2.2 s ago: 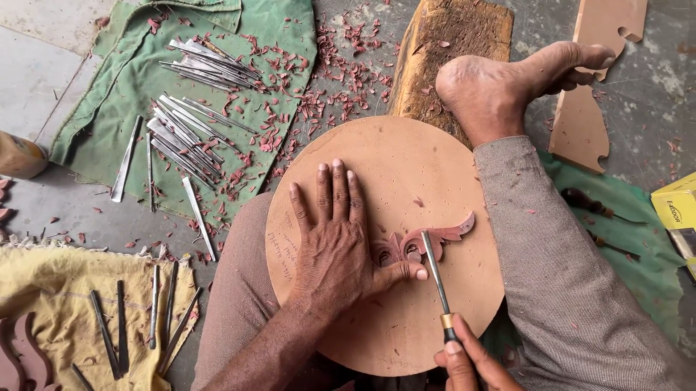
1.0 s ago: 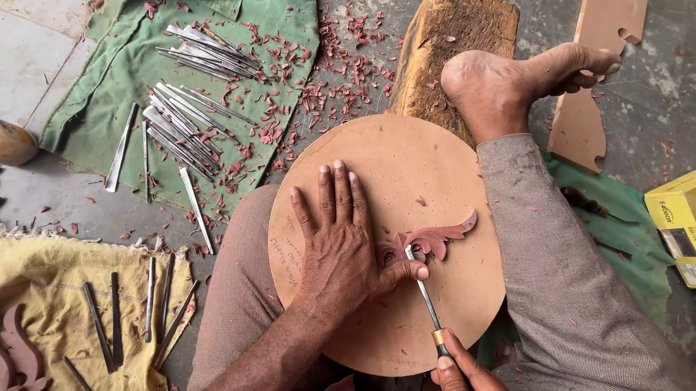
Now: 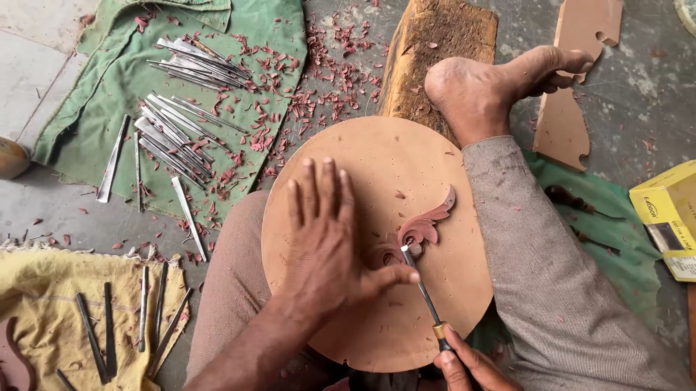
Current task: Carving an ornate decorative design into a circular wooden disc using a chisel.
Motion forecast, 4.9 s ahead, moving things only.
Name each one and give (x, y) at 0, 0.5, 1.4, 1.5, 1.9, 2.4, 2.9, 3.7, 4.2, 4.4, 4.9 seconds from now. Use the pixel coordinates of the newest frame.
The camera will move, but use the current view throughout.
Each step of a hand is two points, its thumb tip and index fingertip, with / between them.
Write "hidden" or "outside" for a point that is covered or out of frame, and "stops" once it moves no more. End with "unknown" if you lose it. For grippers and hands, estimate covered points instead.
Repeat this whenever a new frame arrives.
chisel with black handle and brass ferrule: (434, 315) (434, 316) (429, 313) (429, 314) (428, 308) (431, 310) (426, 294) (434, 305) (437, 301) stops
left hand: (415, 272)/(328, 168) (428, 279)/(344, 171) (426, 271)/(345, 171) (427, 273)/(345, 171) (424, 264)/(344, 170) (424, 270)/(346, 172) (421, 257)/(344, 170) stops
right hand: (451, 358)/(452, 334) (450, 358)/(447, 334) (445, 351)/(442, 329) (447, 354)/(442, 331) (439, 350)/(436, 327) (443, 351)/(442, 328) (435, 334)/(441, 311) (443, 340)/(447, 320) (451, 339)/(451, 313) (451, 335)/(453, 315) (452, 342)/(452, 314)

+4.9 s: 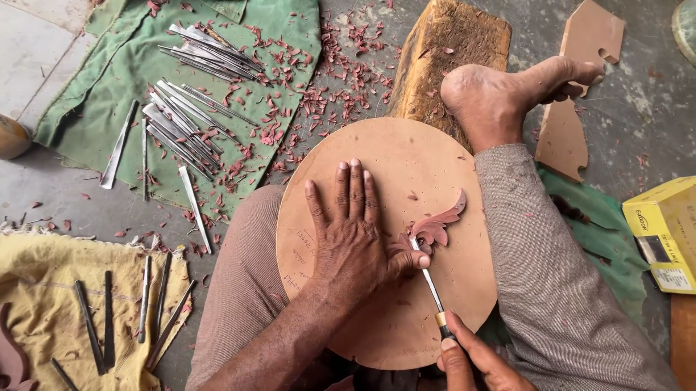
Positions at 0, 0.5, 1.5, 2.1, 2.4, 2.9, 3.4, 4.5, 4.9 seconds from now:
chisel with black handle and brass ferrule: (438, 304) (442, 303) (441, 297) (442, 294) (477, 285) (433, 312) (432, 301) (439, 302) (441, 297)
left hand: (433, 264)/(363, 173) (435, 262)/(363, 172) (434, 258)/(361, 171) (433, 251)/(361, 170) (412, 238)/(362, 169) (435, 286)/(366, 164) (435, 276)/(365, 162) (436, 271)/(364, 163) (436, 268)/(364, 161)
right hand: (450, 348)/(452, 320) (455, 345)/(453, 318) (451, 332)/(453, 311) (452, 325)/(453, 305) (487, 330)/(485, 302) (441, 355)/(443, 326) (442, 341)/(445, 317) (450, 336)/(450, 314) (451, 332)/(453, 307)

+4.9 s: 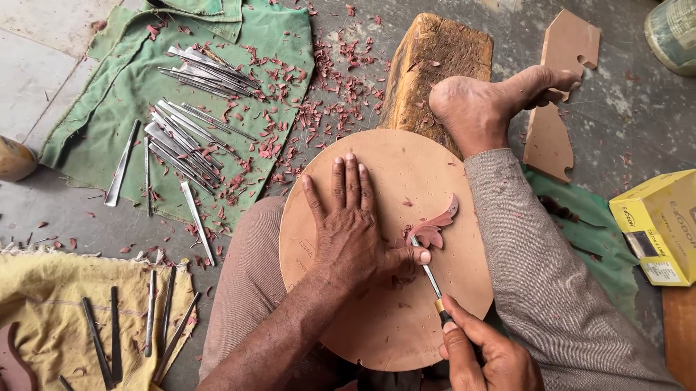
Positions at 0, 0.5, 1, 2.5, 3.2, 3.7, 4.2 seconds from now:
round wooden disc with carved reddish ornament: (388, 249) (389, 250) (399, 249) (387, 232) (362, 235) (385, 236) (379, 230)
chisel with black handle and brass ferrule: (437, 293) (439, 288) (626, 287) hidden (451, 313) (445, 298) (420, 282)
left hand: (430, 265)/(356, 166) (431, 260)/(356, 167) (391, 230)/(362, 180) (399, 131)/(369, 130) (335, 328)/(335, 333) (390, 255)/(342, 178) (413, 244)/(320, 143)
right hand: (448, 326)/(450, 302) (447, 314)/(446, 291) (620, 343)/(665, 299) (504, 329)/(521, 317) (459, 364)/(473, 334) (458, 341)/(462, 310) (436, 315)/(437, 291)

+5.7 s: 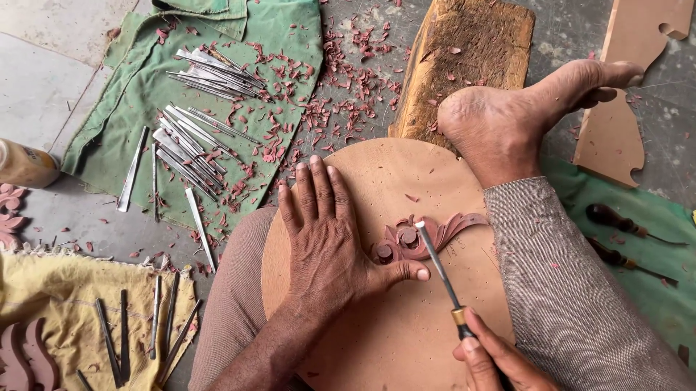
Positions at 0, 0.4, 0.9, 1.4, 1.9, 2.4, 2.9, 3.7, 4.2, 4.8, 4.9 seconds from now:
round wooden disc with carved reddish ornament: (388, 269) (391, 272) (389, 273) (399, 291) (397, 300) (396, 299) (397, 298) (402, 307) stops
chisel with black handle and brass ferrule: (455, 300) (442, 315) (440, 315) (476, 312) (455, 337) (455, 339) (448, 334) (446, 342) (444, 339) (442, 343) (440, 334)
left hand: (426, 274)/(324, 168) (420, 272)/(326, 170) (424, 278)/(326, 173) (427, 305)/(313, 201) (433, 323)/(320, 204) (433, 313)/(321, 202) (432, 301)/(323, 201) (430, 324)/(326, 192) (429, 308)/(327, 194) (430, 317)/(327, 194) (429, 306)/(327, 194)
right hand: (469, 349)/(468, 321) (462, 360)/(461, 332) (458, 357)/(455, 330) (489, 366)/(490, 334) (479, 385)/(476, 352) (474, 387)/(470, 351) (466, 385)/(463, 348) (465, 390)/(464, 358) (456, 386)/(454, 357) (453, 383)/(454, 354) (451, 382)/(452, 353)

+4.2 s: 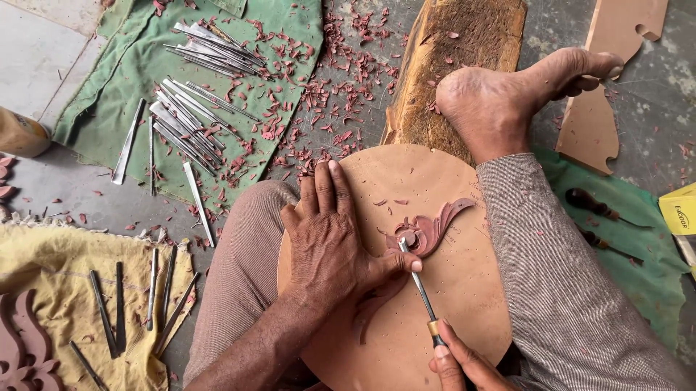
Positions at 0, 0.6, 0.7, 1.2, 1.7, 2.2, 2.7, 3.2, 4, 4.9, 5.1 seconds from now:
chisel with black handle and brass ferrule: (430, 311) (428, 314) (426, 306) (427, 309) (428, 308) (460, 309) (442, 314) (433, 305) (433, 315) (424, 309) (435, 303)
left hand: (421, 270)/(326, 164) (421, 278)/(326, 165) (420, 269)/(326, 165) (421, 271)/(324, 165) (421, 268)/(324, 165) (419, 291)/(311, 182) (423, 284)/(330, 169) (422, 272)/(331, 170) (418, 275)/(333, 170) (413, 267)/(333, 173) (398, 243)/(335, 175)
right hand: (441, 353)/(439, 326) (438, 350)/(439, 323) (436, 349)/(437, 322) (439, 353)/(440, 325) (437, 353)/(439, 323) (474, 359)/(475, 327) (461, 355)/(459, 328) (449, 349)/(449, 321) (448, 356)/(449, 328) (427, 350)/(431, 321) (437, 348)/(446, 318)

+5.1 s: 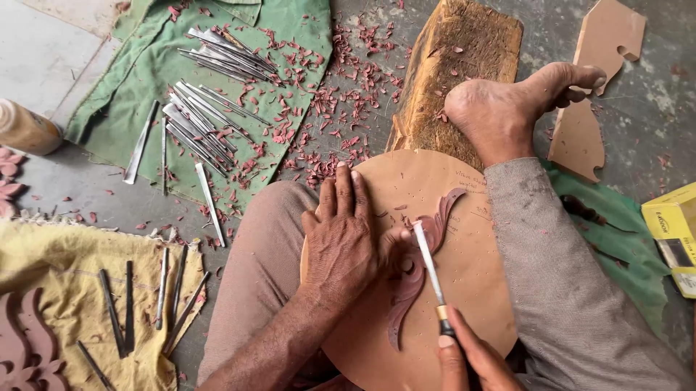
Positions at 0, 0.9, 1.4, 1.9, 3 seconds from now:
round wooden disc with carved reddish ornament: (409, 272) (427, 248) stops
chisel with black handle and brass ferrule: (440, 299) (444, 301) (440, 288) (439, 289) (454, 294)
left hand: (408, 238)/(349, 174) (438, 267)/(354, 162) (436, 251)/(356, 161) (434, 251)/(356, 161) (436, 265)/(357, 160)
right hand: (443, 341)/(451, 313) (461, 341)/(461, 313) (448, 325)/(450, 295) (447, 327)/(450, 299) (465, 333)/(466, 307)

